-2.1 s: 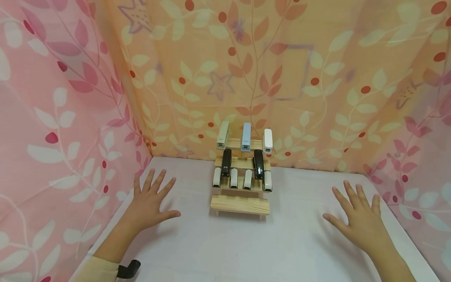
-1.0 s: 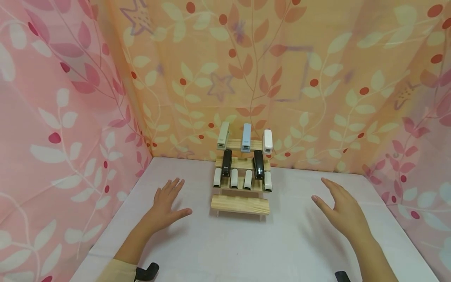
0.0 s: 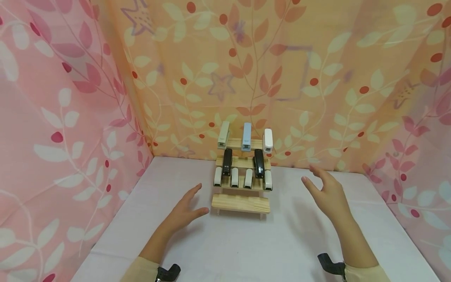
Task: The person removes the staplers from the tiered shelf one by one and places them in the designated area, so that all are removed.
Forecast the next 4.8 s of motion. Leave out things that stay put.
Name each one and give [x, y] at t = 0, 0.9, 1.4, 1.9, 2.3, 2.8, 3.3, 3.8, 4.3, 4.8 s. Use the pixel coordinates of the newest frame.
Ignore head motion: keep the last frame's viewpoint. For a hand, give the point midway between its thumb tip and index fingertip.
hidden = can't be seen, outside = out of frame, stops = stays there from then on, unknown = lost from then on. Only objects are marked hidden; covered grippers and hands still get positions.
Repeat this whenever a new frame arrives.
white stapler: [268, 139] [268, 139] [268, 139] [268, 139] [268, 139] [273, 139] [285, 148] [295, 161] [297, 168] [296, 173]
left hand: [203, 198] [213, 202] stops
right hand: [307, 172] [284, 147] [272, 143] [264, 144] [266, 144] [276, 144] [289, 153] [300, 168] [302, 175] [301, 180]

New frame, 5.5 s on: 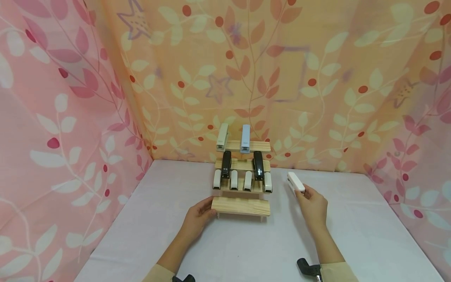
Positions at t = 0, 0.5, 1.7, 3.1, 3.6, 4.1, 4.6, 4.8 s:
right hand: [299, 188] [298, 191] [291, 198] [293, 182] [281, 181] [265, 159] [250, 142] [248, 141]

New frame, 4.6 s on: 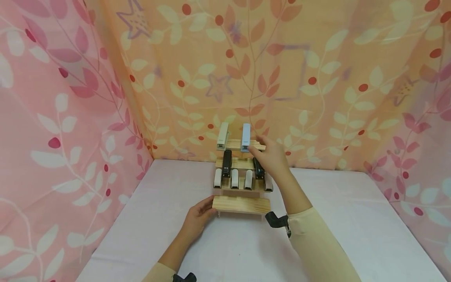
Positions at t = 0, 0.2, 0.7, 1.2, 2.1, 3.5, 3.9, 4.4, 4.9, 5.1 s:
light blue stapler: [246, 136] [246, 136] [246, 135] [246, 136] [246, 133] [285, 150] [301, 161] [308, 167] [311, 172] [312, 175]
right hand: [251, 141] [249, 140] [242, 141] [242, 144] [251, 136] [295, 158] [312, 170] [318, 174] [321, 179] [322, 181]

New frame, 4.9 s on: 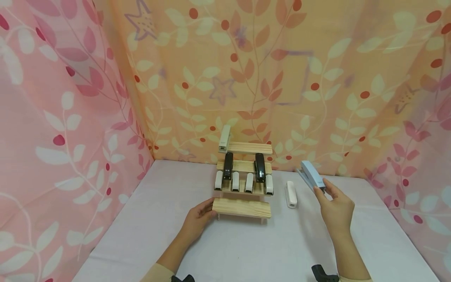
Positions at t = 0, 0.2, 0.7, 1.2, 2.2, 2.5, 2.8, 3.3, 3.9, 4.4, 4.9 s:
light blue stapler: [311, 176] [312, 179] [314, 186] [311, 190] [308, 193] [307, 193] stops
right hand: [321, 184] [322, 186] [322, 191] [319, 196] [312, 202] [309, 204] [309, 204] [308, 205] [310, 195] [298, 180] [266, 157]

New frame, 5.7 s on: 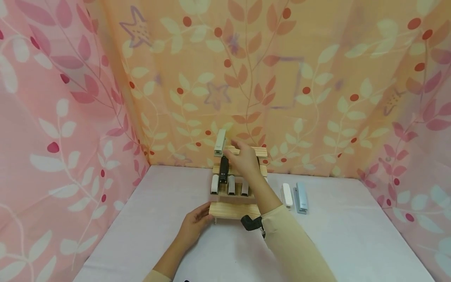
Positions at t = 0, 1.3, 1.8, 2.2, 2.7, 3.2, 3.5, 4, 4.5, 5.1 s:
pale green stapler: [220, 142] [220, 141] [221, 142] [222, 142] [234, 144] [249, 149] [266, 155] [290, 164] [315, 173] [328, 182]
right hand: [226, 144] [215, 145] [216, 147] [223, 144] [236, 148] [255, 155] [273, 163] [300, 173] [323, 184] [337, 191]

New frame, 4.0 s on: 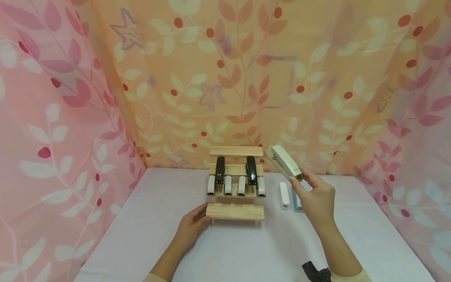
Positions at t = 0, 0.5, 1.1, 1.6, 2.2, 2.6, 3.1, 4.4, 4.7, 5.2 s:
pale green stapler: [285, 163] [310, 172] [324, 180] [323, 188] [319, 195] [317, 197] [315, 198] stops
right hand: [295, 172] [318, 182] [332, 189] [330, 195] [324, 201] [322, 204] [319, 210] [318, 211] [323, 202] [315, 192]

